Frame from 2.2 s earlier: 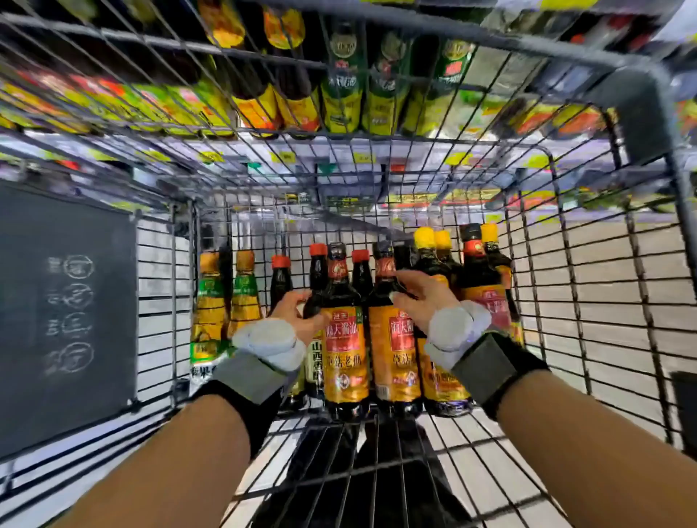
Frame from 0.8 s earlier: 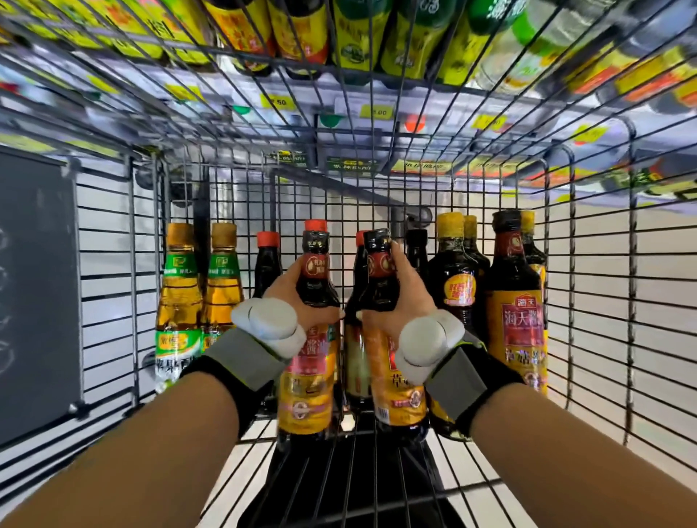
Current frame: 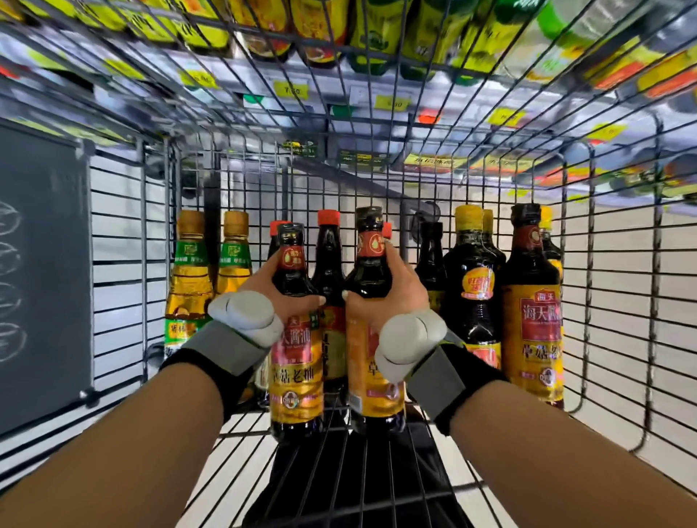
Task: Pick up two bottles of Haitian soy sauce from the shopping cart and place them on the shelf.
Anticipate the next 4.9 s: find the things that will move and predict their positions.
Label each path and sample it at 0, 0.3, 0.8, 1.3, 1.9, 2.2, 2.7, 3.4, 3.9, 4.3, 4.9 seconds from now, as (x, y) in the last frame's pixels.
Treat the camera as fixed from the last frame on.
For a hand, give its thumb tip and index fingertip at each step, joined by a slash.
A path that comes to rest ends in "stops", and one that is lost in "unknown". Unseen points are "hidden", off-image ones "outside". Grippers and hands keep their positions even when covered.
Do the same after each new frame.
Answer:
Haitian soy sauce bottle with orange label: (295, 340) (297, 339) (298, 339) (300, 331) (300, 330) (297, 329) (288, 333) (304, 328) (312, 350) (334, 370) hidden
Haitian soy sauce bottle with orange label: (374, 329) (360, 334) (356, 337) (358, 330) (359, 328) (359, 329) (376, 334) (397, 327) (445, 342) (592, 414) hidden
left hand: (322, 299)/(289, 247) (325, 298)/(293, 247) (329, 306)/(281, 269) (329, 370)/(263, 314) (324, 364)/(268, 316) (322, 365)/(266, 313) (306, 361)/(274, 321) (353, 353)/(297, 302) (418, 418)/(322, 317) (400, 407)/(340, 327) unknown
right hand: (344, 288)/(381, 231) (334, 294)/(377, 243) (332, 302)/(374, 253) (318, 342)/(389, 316) (330, 346)/(385, 318) (331, 345)/(386, 319) (351, 340)/(387, 316) (378, 326)/(400, 304) (417, 352)/(445, 297) (549, 413)/(572, 316) unknown

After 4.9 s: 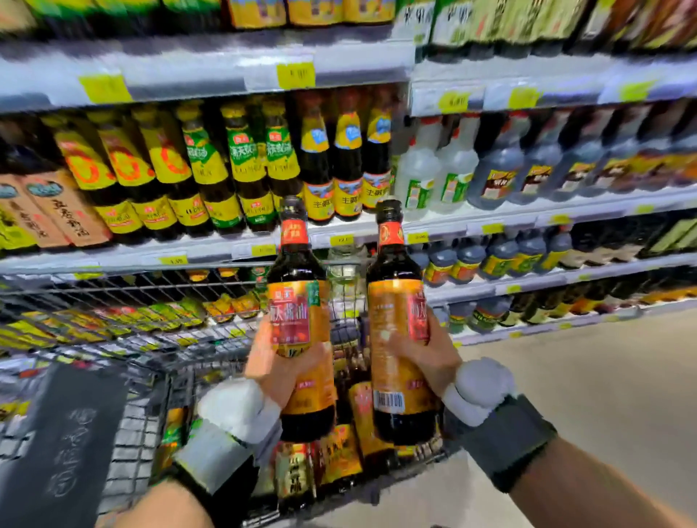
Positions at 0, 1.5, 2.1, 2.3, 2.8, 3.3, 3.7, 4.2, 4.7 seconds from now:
Haitian soy sauce bottle with orange label: (300, 327) outside outside outside outside outside outside outside outside
Haitian soy sauce bottle with orange label: (399, 329) outside outside outside outside outside outside outside outside
left hand: (331, 343)/(308, 318) outside outside outside outside outside outside outside outside
right hand: (370, 332)/(393, 301) outside outside outside outside outside outside outside outside

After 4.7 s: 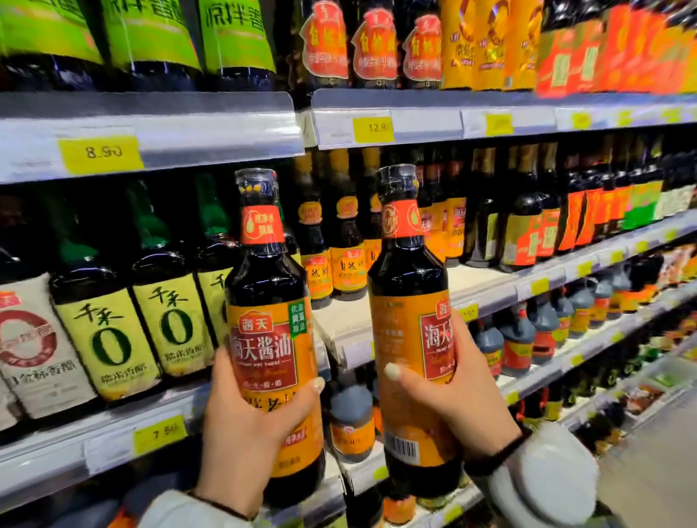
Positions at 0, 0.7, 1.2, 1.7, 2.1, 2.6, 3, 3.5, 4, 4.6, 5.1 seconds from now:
Haitian soy sauce bottle with orange label: (274, 348) (452, 273) (463, 260) (452, 232) (433, 221) (410, 232) (395, 242) (396, 241) (415, 231) stops
Haitian soy sauce bottle with orange label: (412, 342) (555, 246) (543, 243) (517, 216) (503, 209) (484, 217) (483, 216) (490, 213) (491, 214) (466, 225) (483, 221)
left hand: (332, 382)/(272, 339) (488, 291)/(444, 255) (490, 276)/(463, 246) (481, 240)/(440, 212) (462, 233)/(422, 204) (443, 248)/(398, 220) (425, 259)/(387, 232) (426, 259)/(382, 229) (490, 225)/(472, 195) (487, 249)/(450, 219) (498, 247)/(472, 214)
right hand: (394, 388)/(405, 309) (547, 278)/(524, 238) (535, 265)/(516, 238) (492, 235)/(499, 205) (484, 223)/(486, 195) (459, 243)/(476, 205) (458, 244)/(477, 207) (471, 233)/(479, 203) (497, 195)/(503, 172) (537, 192)/(548, 171) (518, 202)/(542, 171)

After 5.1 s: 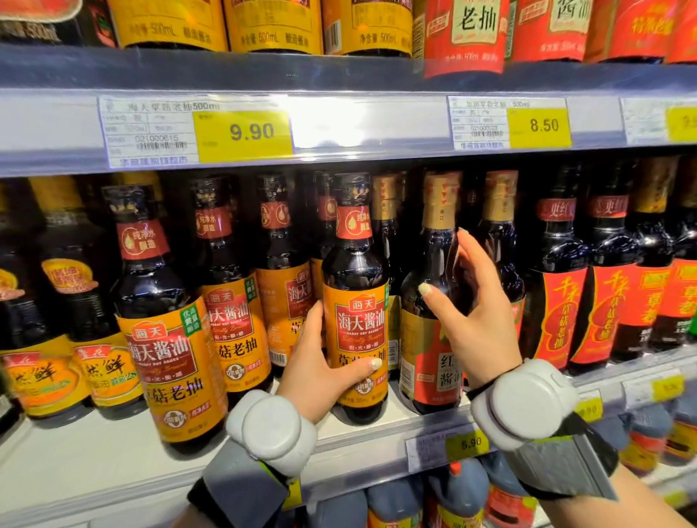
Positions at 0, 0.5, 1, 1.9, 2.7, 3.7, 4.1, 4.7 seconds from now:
Haitian soy sauce bottle with orange label: (166, 335) (166, 335) (166, 335) (166, 335) (166, 335) (177, 334) (172, 337) (278, 320)
Haitian soy sauce bottle with orange label: (356, 309) (361, 309) (369, 307) (370, 307) (370, 308) (328, 309) (328, 316) (352, 308)
left hand: (377, 361)/(341, 292) (386, 362)/(341, 292) (388, 361)/(358, 295) (401, 366)/(358, 296) (403, 372)/(352, 291) (213, 391)/(179, 327) (216, 388)/(178, 336) (316, 376)/(279, 313)
right hand: (417, 284)/(456, 230) (421, 286)/(457, 232) (420, 287)/(456, 233) (423, 237)/(423, 206) (427, 239)/(452, 196) (243, 287)/(239, 255) (337, 247)/(341, 210) (353, 256)/(385, 197)

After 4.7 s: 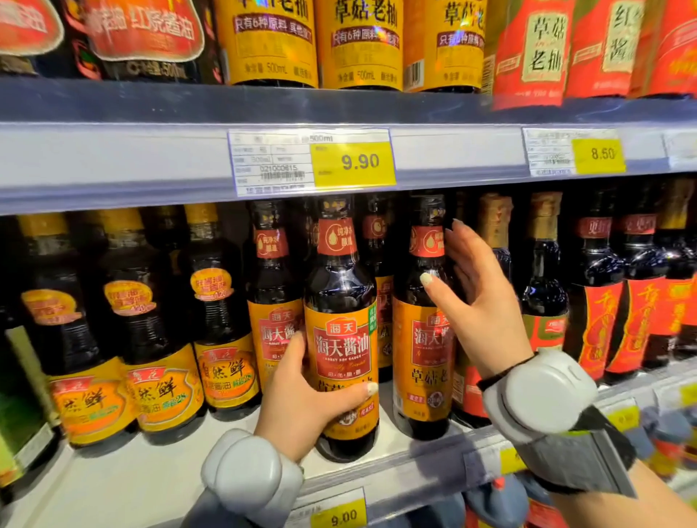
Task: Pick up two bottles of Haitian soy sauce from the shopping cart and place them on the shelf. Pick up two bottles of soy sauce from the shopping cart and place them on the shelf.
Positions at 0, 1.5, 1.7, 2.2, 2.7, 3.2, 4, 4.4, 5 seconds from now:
Haitian soy sauce bottle with orange label: (342, 337) (360, 328) (361, 329) (361, 329) (363, 336) (363, 338) (358, 332) stops
left hand: (382, 392)/(341, 330) (384, 403)/(349, 331) (385, 405)/(348, 335) (385, 405)/(336, 326) (387, 411)/(345, 332) (384, 412)/(351, 336) outside unknown
right hand: (414, 274)/(452, 218) (417, 294)/(442, 232) (416, 294)/(445, 234) (415, 298)/(444, 241) (427, 310)/(453, 258) (452, 344)/(477, 300) outside/(497, 500) outside unknown

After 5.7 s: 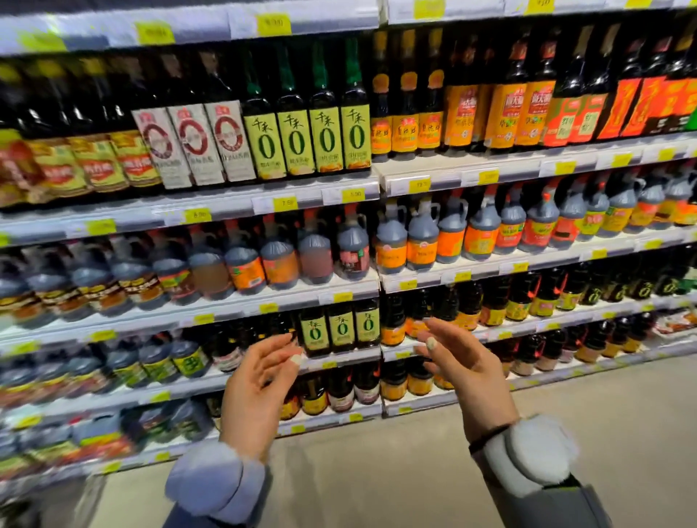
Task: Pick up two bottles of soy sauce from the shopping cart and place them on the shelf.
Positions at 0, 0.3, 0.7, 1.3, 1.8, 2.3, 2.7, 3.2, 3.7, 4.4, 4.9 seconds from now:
left hand: (297, 356)/(294, 336) (204, 397)/(195, 380) (99, 495)/(80, 481) outside outside outside outside outside outside outside outside
right hand: (423, 340)/(423, 325) (342, 382)/(336, 369) (270, 445)/(254, 435) outside outside outside outside outside outside outside outside

